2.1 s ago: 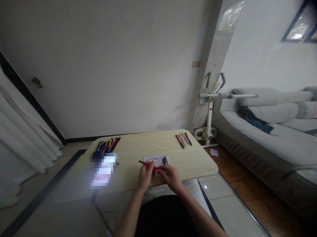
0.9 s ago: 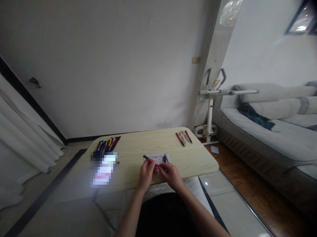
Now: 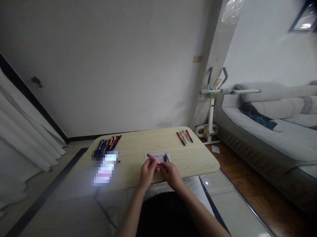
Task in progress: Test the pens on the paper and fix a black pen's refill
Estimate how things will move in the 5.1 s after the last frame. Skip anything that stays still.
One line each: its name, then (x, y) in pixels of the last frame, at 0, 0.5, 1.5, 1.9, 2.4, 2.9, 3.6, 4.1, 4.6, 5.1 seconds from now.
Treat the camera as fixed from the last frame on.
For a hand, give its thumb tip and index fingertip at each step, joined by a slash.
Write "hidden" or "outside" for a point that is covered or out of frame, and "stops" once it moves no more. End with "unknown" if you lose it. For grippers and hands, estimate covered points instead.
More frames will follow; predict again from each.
red pen barrel: (154, 161) (154, 161) (154, 159) (149, 157) (150, 158) (147, 158) (145, 155) stops
left hand: (157, 161)/(157, 163) (157, 161)/(157, 163) (158, 161)/(158, 161) (152, 160)/(151, 160) (151, 161)/(151, 161) (150, 160)/(147, 155) (144, 153)/(143, 150) (144, 153)/(143, 151) (143, 154)/(141, 152) (149, 158)/(138, 149)
right hand: (161, 167)/(158, 166) (160, 167)/(158, 166) (159, 169)/(158, 167) (160, 169)/(159, 169) (161, 169)/(159, 170) (161, 170)/(159, 170) (161, 169)/(160, 171) (161, 169)/(160, 171) (161, 169)/(160, 171) (178, 160)/(176, 159)

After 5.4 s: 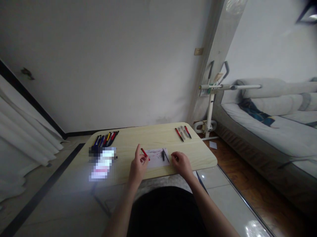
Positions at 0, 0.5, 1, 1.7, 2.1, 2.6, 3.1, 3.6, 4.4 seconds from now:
red pen barrel: (145, 154) (146, 153) (144, 154) (148, 155) (144, 147) (144, 149) (138, 142) (149, 155) (147, 153)
thin pen refill: (166, 156) (166, 156) (166, 156) (166, 156) (166, 156) (166, 156) (166, 156) (167, 152) (175, 147)
left hand: (149, 158)/(139, 145) (149, 154)/(139, 146) (149, 157)/(139, 149) (149, 156)/(143, 148) (146, 150)/(138, 138) (146, 151)/(139, 138) (146, 148)/(137, 135) (153, 157)/(144, 145) (152, 154)/(142, 144)

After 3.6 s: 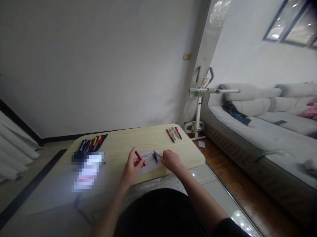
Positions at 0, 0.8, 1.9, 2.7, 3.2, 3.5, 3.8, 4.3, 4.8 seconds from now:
red pen barrel: (140, 159) (139, 157) (135, 159) (138, 162) (139, 165) (142, 162) (140, 164) (138, 166) (139, 167)
thin pen refill: (158, 155) (164, 151) (162, 152) (146, 163) (142, 166) (141, 161) (140, 157) (136, 152) (138, 153)
left hand: (144, 161)/(135, 149) (143, 157)/(133, 148) (136, 159)/(137, 155) (137, 160)/(137, 159) (139, 162)/(140, 161) (144, 164)/(143, 159) (143, 163)/(144, 160) (140, 161)/(142, 163) (141, 162)/(142, 165)
right hand: (165, 158)/(165, 158) (167, 160)/(166, 159) (158, 157)/(159, 157) (147, 165)/(147, 164) (145, 171)/(142, 170) (145, 165)/(144, 164) (146, 163)/(144, 160) (156, 156)/(154, 153) (152, 158)/(151, 156)

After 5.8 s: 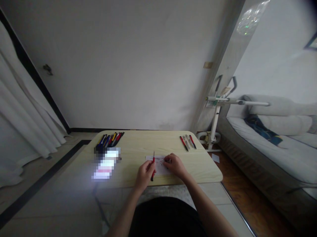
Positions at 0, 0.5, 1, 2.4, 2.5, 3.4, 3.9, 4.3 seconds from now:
thin pen refill: (154, 155) (161, 157) (166, 164) stops
left hand: (155, 164)/(156, 167) (158, 166)/(159, 165) (162, 171)/(164, 169) stops
right hand: (165, 163)/(164, 161) (170, 158)/(169, 157) (173, 159)/(172, 158) (173, 159)/(172, 158) (173, 159)/(172, 159) (173, 159)/(172, 158) (173, 159)/(172, 159) (172, 160)/(170, 161)

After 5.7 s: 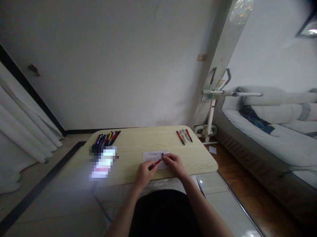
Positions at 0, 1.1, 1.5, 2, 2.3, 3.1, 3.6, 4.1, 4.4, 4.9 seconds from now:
black pen grip section: (163, 156) (163, 158) (169, 152) (171, 153) (170, 156) (170, 157) (169, 160) (164, 160) stops
right hand: (165, 158)/(164, 160) (167, 160)/(166, 159) (172, 156)/(172, 155) (176, 155)/(174, 154) (175, 156)/(174, 157) (175, 157)/(173, 157) (174, 160)/(172, 157) (168, 160)/(166, 157) stops

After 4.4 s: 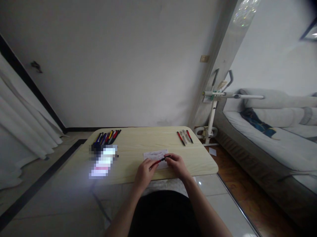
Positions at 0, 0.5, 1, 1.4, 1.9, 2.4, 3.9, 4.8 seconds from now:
red pen barrel: (156, 163) (156, 164) (156, 164) (156, 164) (156, 164) (155, 164) (155, 156) (154, 157)
left hand: (158, 165)/(160, 162) (158, 165)/(160, 162) (158, 165)/(160, 162) (158, 166)/(160, 163) (158, 165)/(160, 162) (158, 165)/(160, 162) (148, 158)/(148, 161) (146, 158)/(146, 163)

